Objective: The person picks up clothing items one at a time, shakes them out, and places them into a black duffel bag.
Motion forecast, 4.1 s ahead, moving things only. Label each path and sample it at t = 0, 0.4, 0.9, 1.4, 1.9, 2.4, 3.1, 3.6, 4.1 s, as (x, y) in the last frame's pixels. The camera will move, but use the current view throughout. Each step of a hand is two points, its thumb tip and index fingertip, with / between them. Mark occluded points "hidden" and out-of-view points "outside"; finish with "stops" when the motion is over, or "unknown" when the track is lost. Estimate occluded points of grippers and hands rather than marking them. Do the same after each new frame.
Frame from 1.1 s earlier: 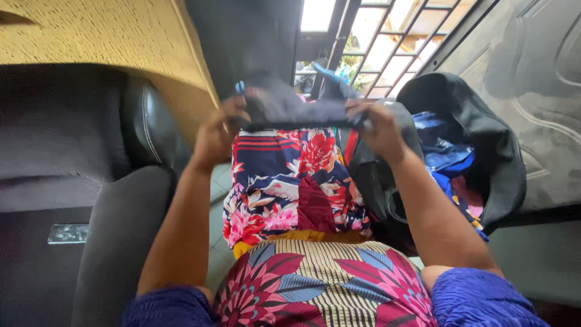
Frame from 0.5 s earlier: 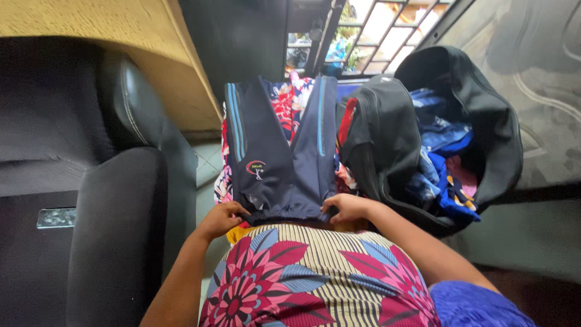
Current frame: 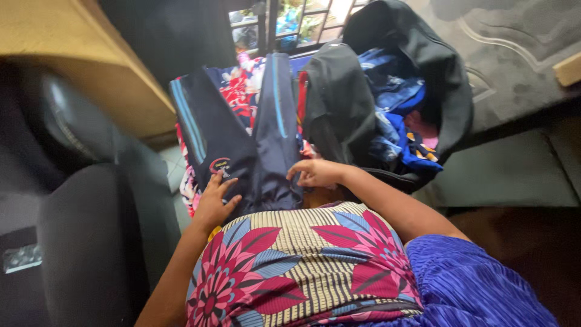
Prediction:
blue garment with white logo print: (386, 91) (386, 91) (384, 90) (393, 95) (388, 91) (378, 85) (420, 135) (469, 181) (471, 232)
left hand: (239, 198)/(235, 181) (244, 204)/(239, 183) (279, 173)/(276, 164) (402, 163)/(407, 134) (383, 161)/(384, 157) (353, 143)/(355, 136) (431, 212)/(434, 212) (427, 257)/(426, 242) (353, 119)/(343, 97)
right hand: (301, 186)/(291, 179) (361, 133)/(356, 129) (387, 156)/(384, 140) (410, 152)/(408, 149) (470, 151)/(466, 135) (406, 174)/(402, 170) (410, 146)/(434, 107) (540, 108)/(511, 115) outside

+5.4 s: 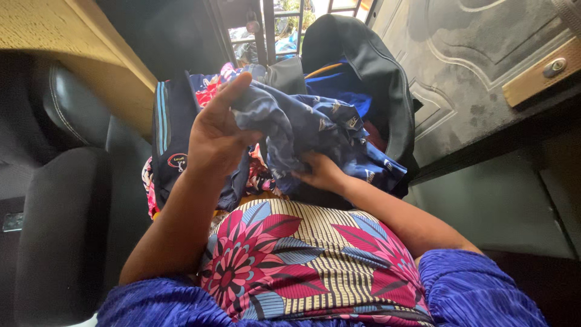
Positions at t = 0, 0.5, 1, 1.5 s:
blue garment with white logo print: (304, 132) (304, 129) (308, 158) (321, 152)
left hand: (254, 138)/(244, 81) (200, 123)/(190, 120) (220, 189)/(223, 172) (225, 174)/(230, 154)
right hand: (295, 175)/(297, 155) (384, 126)/(384, 114) (428, 165)/(428, 156) (426, 168)/(427, 159)

